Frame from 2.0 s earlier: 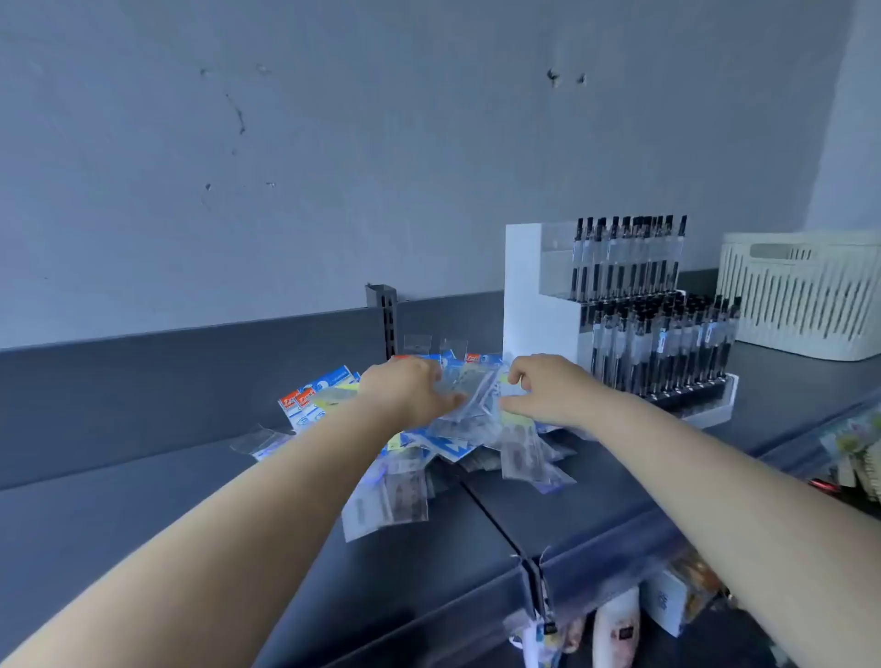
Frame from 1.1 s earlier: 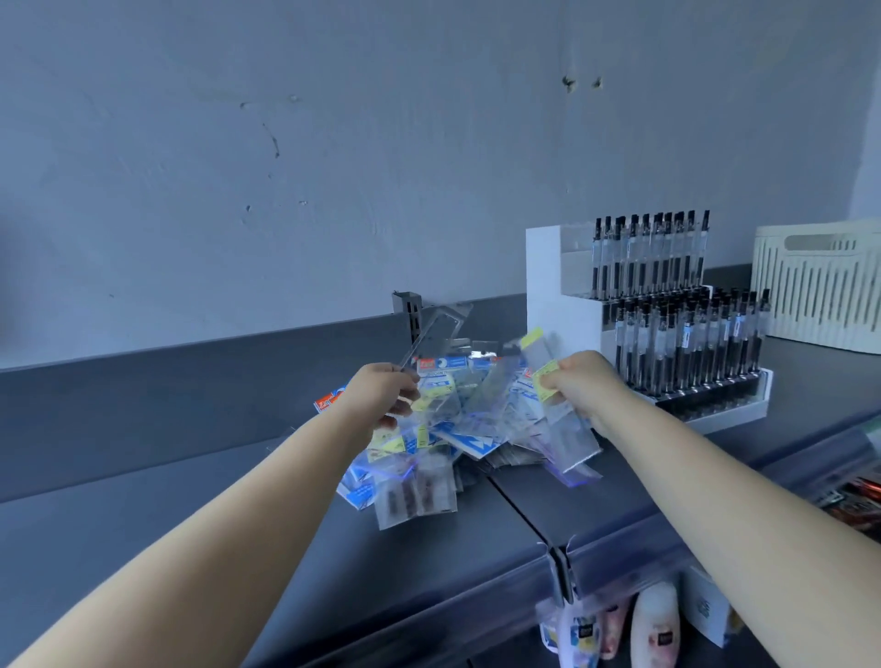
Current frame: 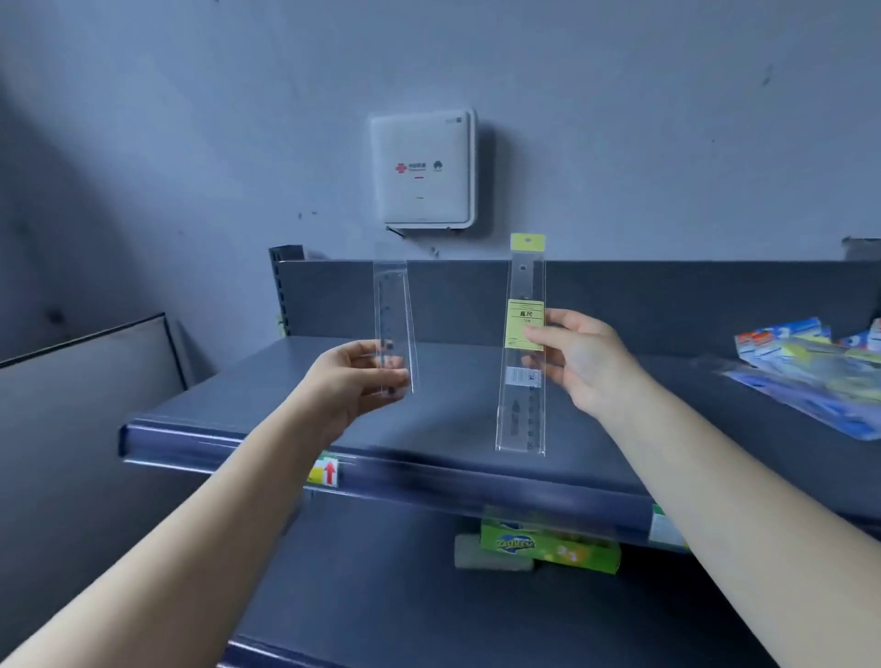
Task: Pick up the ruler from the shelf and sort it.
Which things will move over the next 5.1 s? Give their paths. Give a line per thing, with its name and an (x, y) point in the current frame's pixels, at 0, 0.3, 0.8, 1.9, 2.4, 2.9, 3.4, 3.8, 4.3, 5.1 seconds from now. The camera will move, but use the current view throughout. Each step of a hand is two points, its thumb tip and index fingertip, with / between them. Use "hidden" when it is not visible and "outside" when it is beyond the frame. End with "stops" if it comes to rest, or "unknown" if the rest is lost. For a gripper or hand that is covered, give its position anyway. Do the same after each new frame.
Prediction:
clear ruler in plastic sleeve: (392, 324) (314, 327) (305, 381) hidden hidden hidden hidden hidden hidden hidden
clear ruler with yellow label: (523, 344) (401, 338) (334, 372) hidden hidden hidden hidden hidden (331, 384) (331, 384)
clear ruler in plastic sleeve: hidden hidden hidden hidden hidden outside outside (857, 342) (535, 354) (298, 342)
purple-tinted ruler in plastic sleeve: hidden hidden hidden hidden hidden outside outside outside (624, 343) (346, 324)
left hand: (404, 381)/(399, 353) (318, 376)/(315, 352) (273, 352)/(276, 349) (788, 402)/(784, 380) outside outside outside (844, 335)/(849, 321) (524, 338)/(534, 321) (292, 333)/(297, 320)
right hand: (521, 333)/(521, 314) (397, 327)/(401, 314) (332, 332)/(363, 341) outside outside outside outside outside (618, 342)/(626, 323) (350, 323)/(355, 311)

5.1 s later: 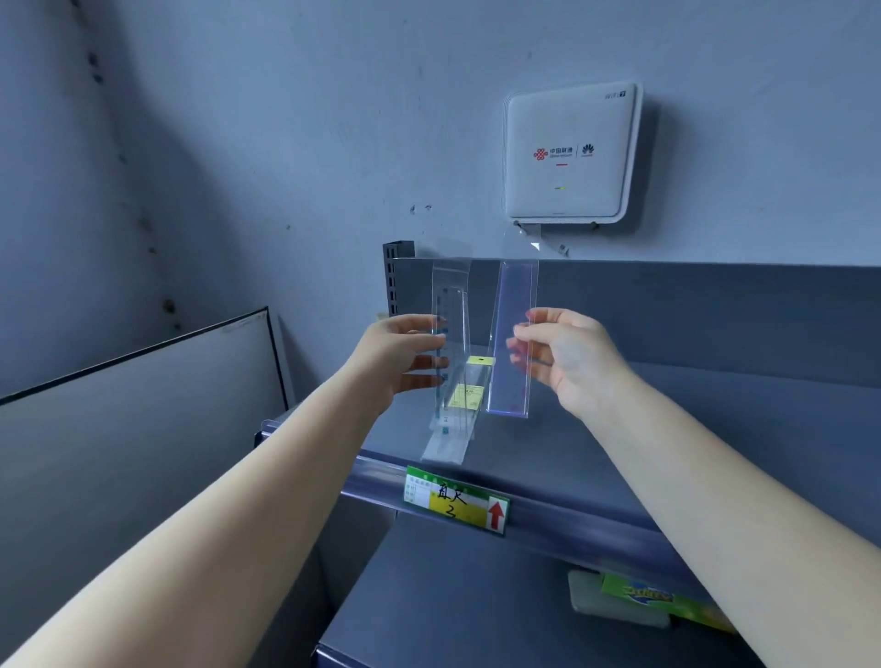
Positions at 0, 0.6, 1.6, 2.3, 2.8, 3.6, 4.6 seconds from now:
clear ruler in plastic sleeve: (449, 351) (434, 400) stops
purple-tinted ruler in plastic sleeve: (513, 335) (478, 403) stops
clear ruler in plastic sleeve: hidden hidden hidden outside outside outside (741, 357)
left hand: (444, 341)/(448, 327) (442, 350)/(450, 333) outside outside outside outside (751, 425)/(757, 398)
right hand: (513, 333)/(521, 319) (545, 358)/(544, 339) outside outside outside outside outside

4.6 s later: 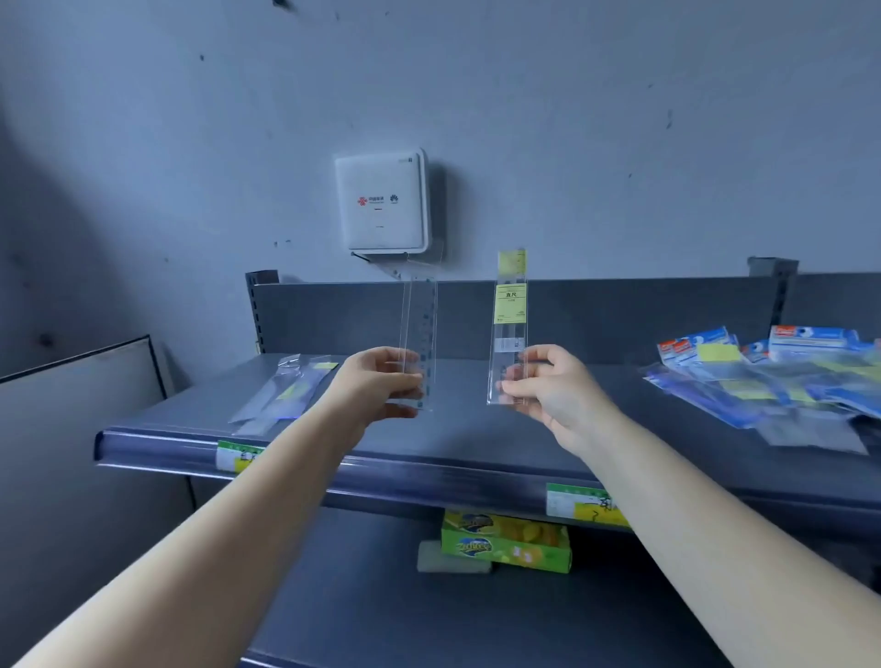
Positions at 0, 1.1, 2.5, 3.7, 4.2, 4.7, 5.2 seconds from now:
clear ruler in plastic sleeve: (417, 337) (257, 402) hidden hidden hidden hidden hidden
clear ruler with yellow label: (508, 326) (284, 388) hidden hidden hidden hidden hidden
clear ruler with yellow label: hidden hidden (837, 373) (781, 367) (609, 351) (313, 338) (218, 357)
clear ruler with yellow label: hidden hidden outside outside (731, 379) (414, 356) (284, 338)
left hand: (421, 380)/(421, 362) (273, 358)/(280, 343) (833, 394)/(818, 372) (747, 361)/(757, 348) (578, 378)/(587, 357) (300, 368)/(314, 346) (228, 360)/(233, 343)
right hand: (503, 391)/(514, 360) (337, 353)/(344, 340) outside outside (755, 373)/(728, 343) (429, 363)/(406, 342) (290, 344)/(274, 329)

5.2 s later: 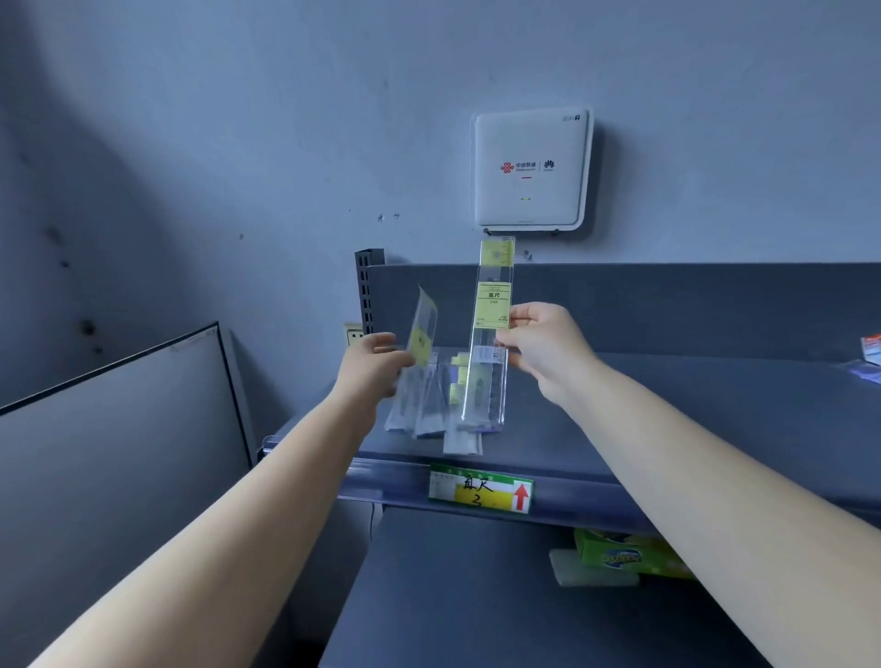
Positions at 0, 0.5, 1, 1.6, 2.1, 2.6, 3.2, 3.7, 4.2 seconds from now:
clear ruler with yellow label: (416, 358) (432, 400) (432, 400) hidden hidden hidden hidden hidden hidden
clear ruler with yellow label: (489, 335) (459, 401) (459, 401) hidden hidden hidden hidden hidden hidden
set square pack with blue header: outside outside outside outside outside outside outside outside (736, 332)
left hand: (408, 360)/(400, 338) (453, 350)/(458, 334) (725, 371)/(721, 345) outside outside outside outside outside (738, 323)/(725, 315)
right hand: (500, 341)/(489, 324) (536, 344)/(532, 331) (824, 372)/(812, 354) outside outside outside outside outside outside

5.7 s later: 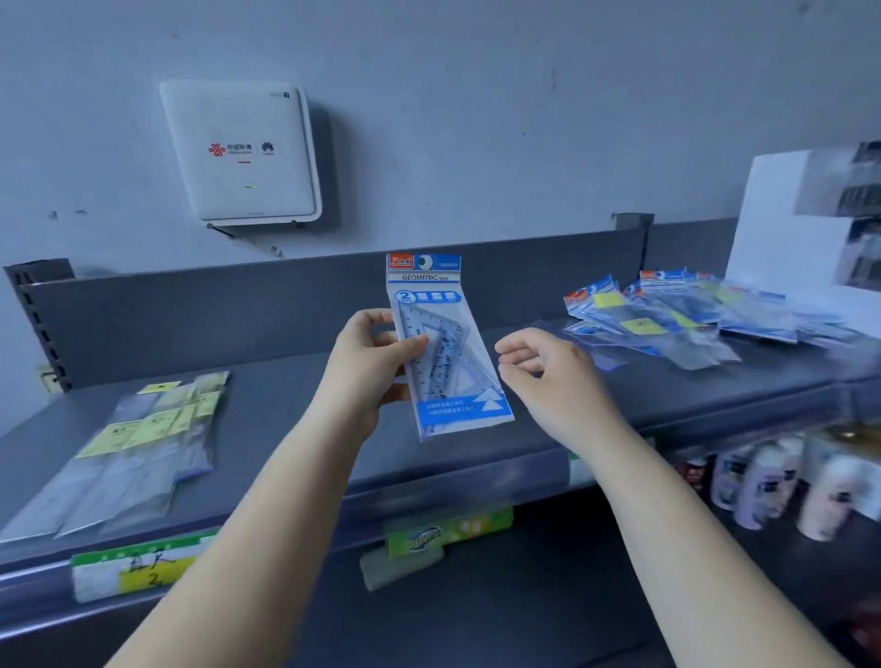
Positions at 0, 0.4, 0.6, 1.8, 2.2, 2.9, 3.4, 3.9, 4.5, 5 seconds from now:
set square pack with blue header: (445, 344) (530, 378) stops
purple-tinted ruler in plastic sleeve: (592, 351) (592, 351) (592, 351) (574, 303) (575, 282) (297, 330) (117, 427) (125, 470) hidden hidden
purple-tinted ruler in plastic sleeve: hidden hidden hidden (606, 301) (630, 289) (406, 335) (155, 326) (120, 499) hidden hidden
left hand: (425, 333)/(408, 322) (520, 348)/(472, 322) (541, 347)/(515, 331) (585, 317)/(552, 289) (571, 296)/(579, 281) (291, 345)/(292, 324) (74, 382)/(62, 355) (145, 358)/(147, 341) (567, 330)/(556, 312) (727, 336)/(709, 320)
right hand: (503, 359)/(490, 348) (655, 341)/(638, 333) (649, 335)/(635, 325) (607, 315)/(606, 294) (630, 293)/(631, 269) (405, 333)/(408, 300) (151, 332)/(167, 292) (238, 340)/(246, 323) (610, 334)/(605, 319) (778, 341)/(767, 328)

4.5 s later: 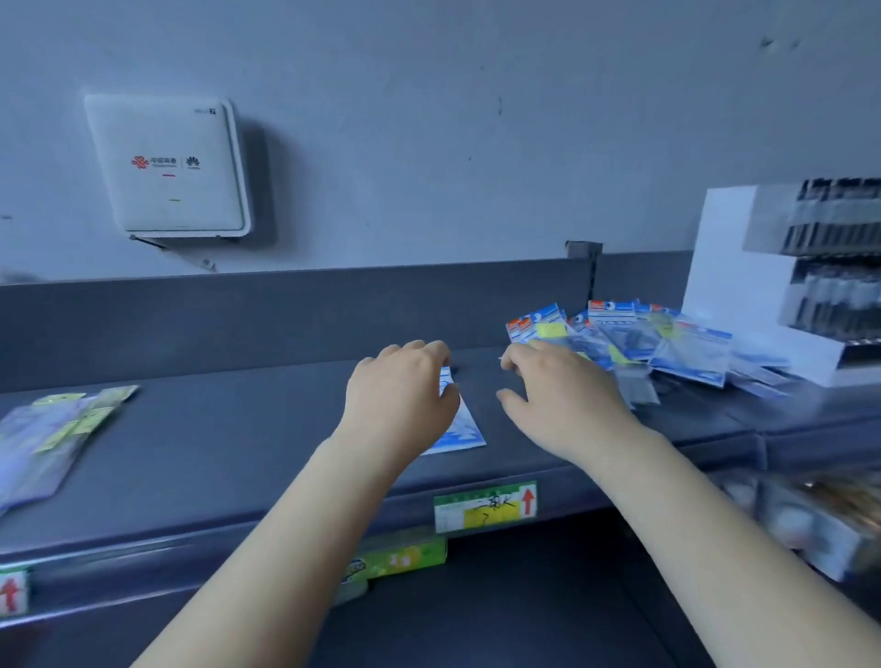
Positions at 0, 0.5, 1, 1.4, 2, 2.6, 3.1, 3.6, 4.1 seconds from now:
clear ruler with yellow label: (666, 335) (666, 335) (666, 335) (685, 338) (685, 276) (558, 266) (260, 333) outside outside
set square pack with blue header: (692, 351) (692, 351) (692, 351) (695, 370) (685, 326) (563, 320) (435, 351) (427, 408) (427, 408)
left hand: (451, 364)/(449, 343) (636, 378)/(624, 358) (699, 337)/(662, 331) (705, 360)/(666, 327) (679, 320)/(677, 311) (551, 334)/(562, 319) (277, 386)/(277, 382) outside (110, 406)/(118, 375)
right hand: (497, 371)/(499, 354) (689, 386)/(683, 370) (733, 360)/(732, 349) (720, 356)/(722, 341) (719, 345)/(729, 312) (592, 345)/(598, 338) (439, 346)/(460, 319) (147, 386)/(148, 356) (213, 383)/(224, 362)

